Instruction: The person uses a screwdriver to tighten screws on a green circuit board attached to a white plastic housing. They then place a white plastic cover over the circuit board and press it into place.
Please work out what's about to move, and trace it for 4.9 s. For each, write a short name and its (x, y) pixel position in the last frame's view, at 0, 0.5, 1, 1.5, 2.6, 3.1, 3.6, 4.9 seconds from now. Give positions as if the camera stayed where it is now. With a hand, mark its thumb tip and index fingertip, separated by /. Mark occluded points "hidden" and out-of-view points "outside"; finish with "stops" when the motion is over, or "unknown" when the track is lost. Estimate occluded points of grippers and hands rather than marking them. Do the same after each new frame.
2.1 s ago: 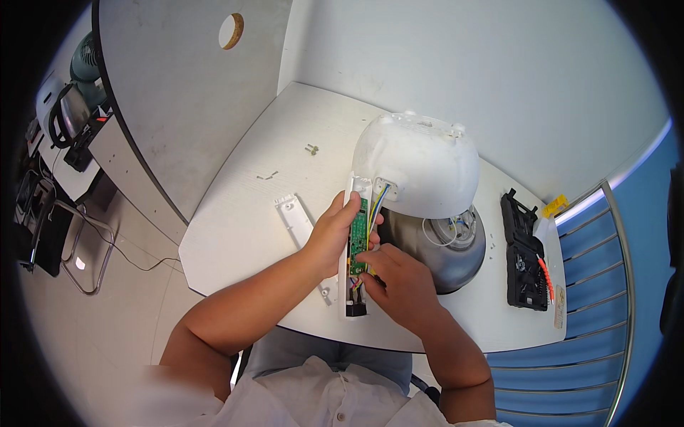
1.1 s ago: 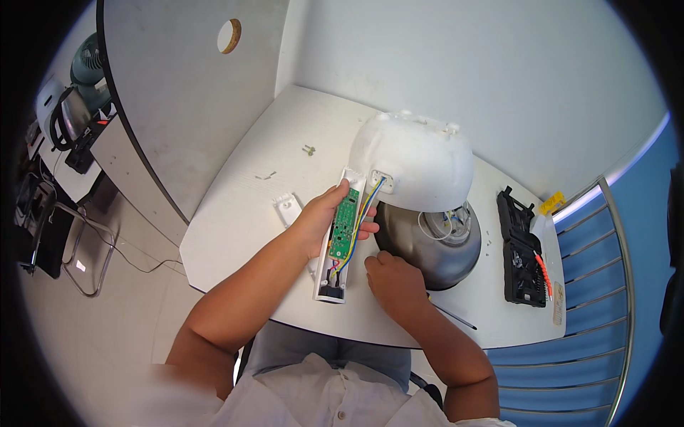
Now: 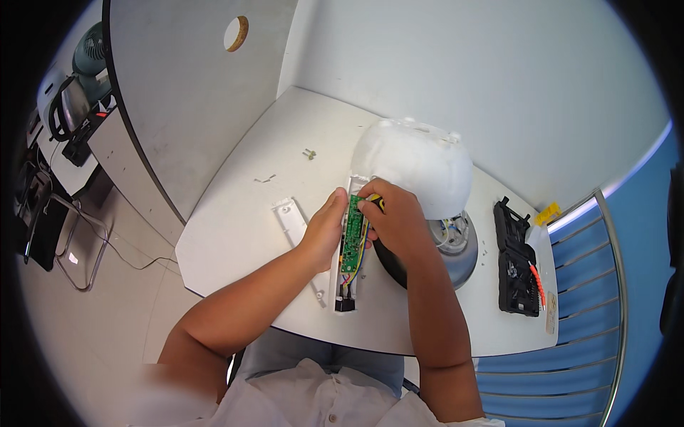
white plastic housing: (351, 244) (347, 244) (348, 242) (355, 248) (362, 247) (365, 248) (367, 248) (357, 248)
green circuit board: (353, 234) (354, 238) (359, 248) (365, 249) (379, 261) (383, 263) (386, 265) (375, 268)
black and yellow screwdriver: (377, 205) (381, 209) (395, 218) (405, 229) (424, 242) (428, 244) (429, 248) (422, 252)
left hand: (338, 186)/(366, 202) (342, 189)/(360, 200) (349, 191)/(366, 194) (368, 206)/(372, 196) (379, 234)/(374, 196) (378, 238)/(374, 200) (379, 240)/(377, 201) (360, 220)/(374, 199)
right hand: (363, 206)/(364, 200) (362, 208)/(372, 204) (374, 213)/(383, 207) (387, 226)/(390, 216) (407, 249)/(409, 236) (411, 257)/(411, 238) (415, 265)/(406, 239) (403, 262)/(402, 239)

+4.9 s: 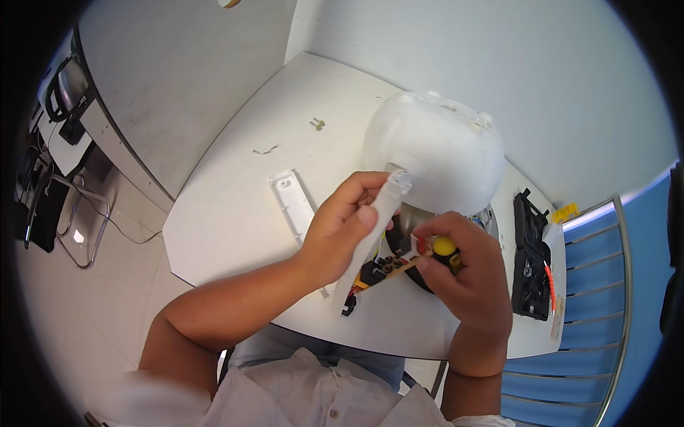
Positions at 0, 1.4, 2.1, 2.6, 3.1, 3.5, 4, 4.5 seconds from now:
white plastic housing: (367, 241) (360, 243) (360, 243) (363, 242) (382, 244) (388, 237) (382, 243) (370, 250)
green circuit board: (387, 267) (378, 252) (368, 246) (377, 260) (392, 270) (394, 271) (393, 271) (379, 270)
black and yellow screwdriver: (447, 253) (418, 251) (402, 245) (432, 251) (457, 263) (457, 260) (457, 260) (440, 260)
left hand: (373, 208)/(392, 181) (340, 180)/(378, 171) (342, 181)/(381, 175) (363, 185)/(389, 174) (385, 235)/(398, 183) (390, 241)/(404, 189) (380, 237)/(399, 182) (364, 217)/(391, 176)
right hand: (422, 262)/(423, 234) (392, 261)/(393, 209) (379, 250)/(389, 208) (399, 254)/(407, 229) (431, 270)/(435, 258) (434, 268)/(435, 256) (436, 267)/(437, 257) (409, 267)/(414, 242)

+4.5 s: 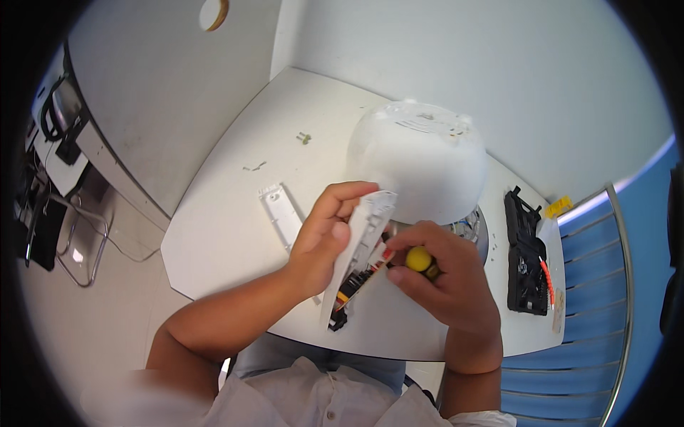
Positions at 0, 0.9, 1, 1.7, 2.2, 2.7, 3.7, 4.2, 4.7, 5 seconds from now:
white plastic housing: (354, 258) (354, 263) (355, 262) (341, 256) (345, 251) (343, 249) (337, 239) (336, 238) (335, 235) (332, 234)
green circuit board: (364, 276) (359, 266) (358, 265) (343, 247) (347, 244) (347, 239) (336, 226) stops
black and yellow screwdriver: (423, 264) (388, 253) (385, 251) (372, 265) (375, 262) (400, 257) (448, 285) (434, 280) (513, 251) (496, 191)
left hand: (345, 227)/(372, 186) (331, 205)/(365, 185) (331, 204)/(365, 183) (316, 182)/(364, 203) (331, 192)/(371, 194) (343, 201)/(360, 180) (338, 191)/(354, 172) (337, 188)/(352, 174) (331, 185)/(360, 181) (330, 188)/(364, 175)
right hand: (394, 273)/(397, 248) (371, 261)/(369, 224) (367, 257)/(369, 222) (345, 286)/(354, 221) (348, 280)/(356, 219) (369, 268)/(374, 208) (489, 313)/(481, 281) (462, 299)/(457, 277) (610, 282)/(599, 268) (589, 206)/(576, 194)

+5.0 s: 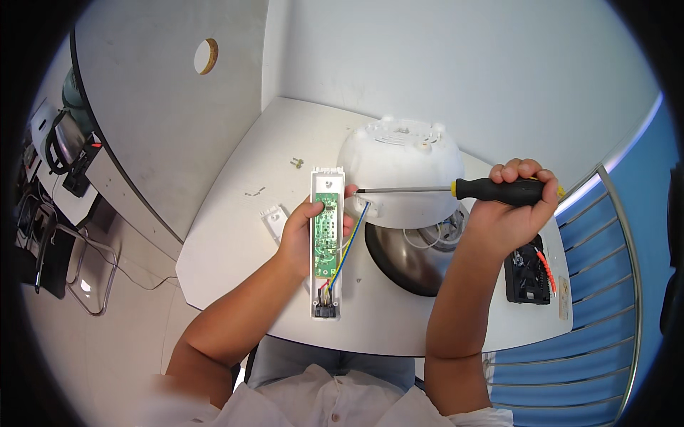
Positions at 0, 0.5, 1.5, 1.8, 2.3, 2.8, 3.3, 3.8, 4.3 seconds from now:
green circuit board: (326, 235) (330, 237) (329, 239) (329, 240) (329, 240) (328, 240) (331, 242) (332, 242) (339, 244)
black and yellow screwdriver: (465, 189) (463, 190) (462, 192) (464, 189) (461, 188) (462, 189) (464, 192) (467, 193) (470, 243)
left hand: (320, 204)/(350, 191) (324, 207)/(351, 199) (322, 210)/(353, 207) (323, 210)/(354, 209) (321, 211)/(351, 207) (322, 210)/(355, 208) (326, 214)/(357, 213) (327, 211)/(353, 205) (330, 204)/(358, 200)
right hand: (557, 187)/(541, 179) (554, 184)/(539, 177) (559, 188)/(542, 180) (553, 181)/(540, 175) (547, 175)/(535, 171) (547, 177)/(537, 172) (554, 180)/(543, 176) (564, 190)/(554, 174) (592, 299)/(586, 267)

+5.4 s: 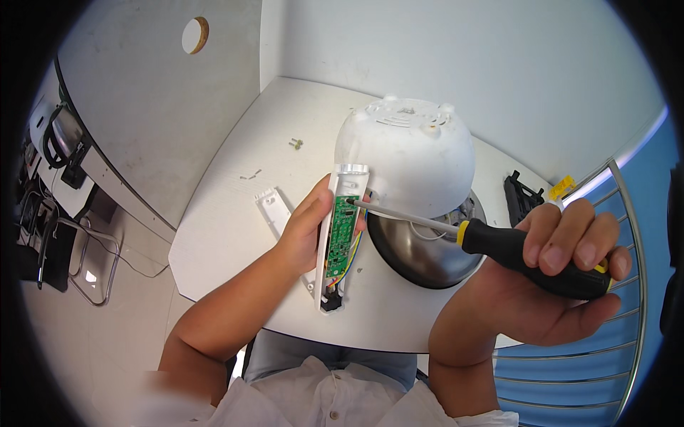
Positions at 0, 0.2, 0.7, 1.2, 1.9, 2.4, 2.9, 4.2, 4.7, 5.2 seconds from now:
black and yellow screwdriver: (478, 237) (476, 239) (473, 229) (464, 207) (464, 200) (462, 208) (466, 217) (458, 203) (460, 189) (459, 188)
left hand: (321, 186)/(355, 181) (324, 188)/(355, 181) (330, 188)/(360, 181) (314, 177)/(363, 201) (312, 175)/(362, 204) (314, 177)/(362, 206) (319, 183)/(354, 189) (312, 179)/(354, 174) (311, 178)/(353, 173) (311, 176)/(348, 169)
right hand: (613, 316)/(616, 271) (614, 319)/(617, 273) (604, 325)/(626, 242) (575, 255)/(591, 158) (558, 251)/(593, 148) (587, 254)/(588, 137) (558, 268)/(593, 142) (534, 216)/(567, 149) (546, 192)/(554, 145) (537, 202)/(553, 146)

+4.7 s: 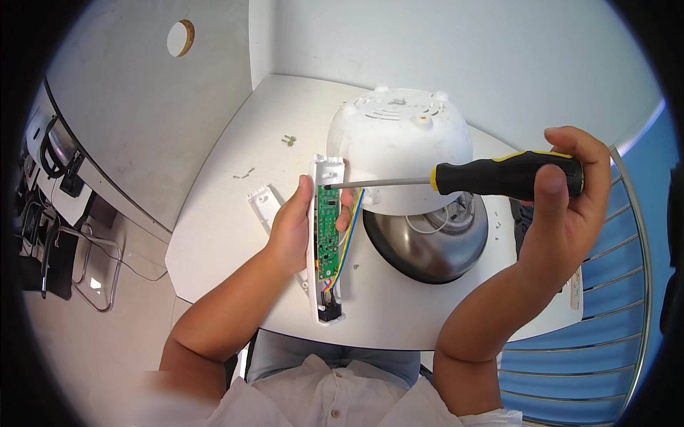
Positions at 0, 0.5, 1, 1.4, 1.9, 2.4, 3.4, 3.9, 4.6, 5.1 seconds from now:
left hand: (302, 174)/(345, 166) (302, 171)/(341, 163) (296, 167)/(337, 160) (298, 169)/(338, 161) (300, 172)/(340, 162) (302, 174)/(336, 162) (296, 172)/(332, 160) (294, 173)/(329, 159) (299, 174)/(338, 161) (303, 180)/(342, 167)
right hand: (548, 178)/(554, 128) (538, 190)/(553, 129) (523, 189)/(542, 128) (519, 178)/(539, 131) (525, 188)/(543, 139) (536, 197)/(546, 135) (529, 195)/(548, 140) (513, 194)/(546, 131) (519, 211)/(552, 143) (517, 179)/(547, 147)

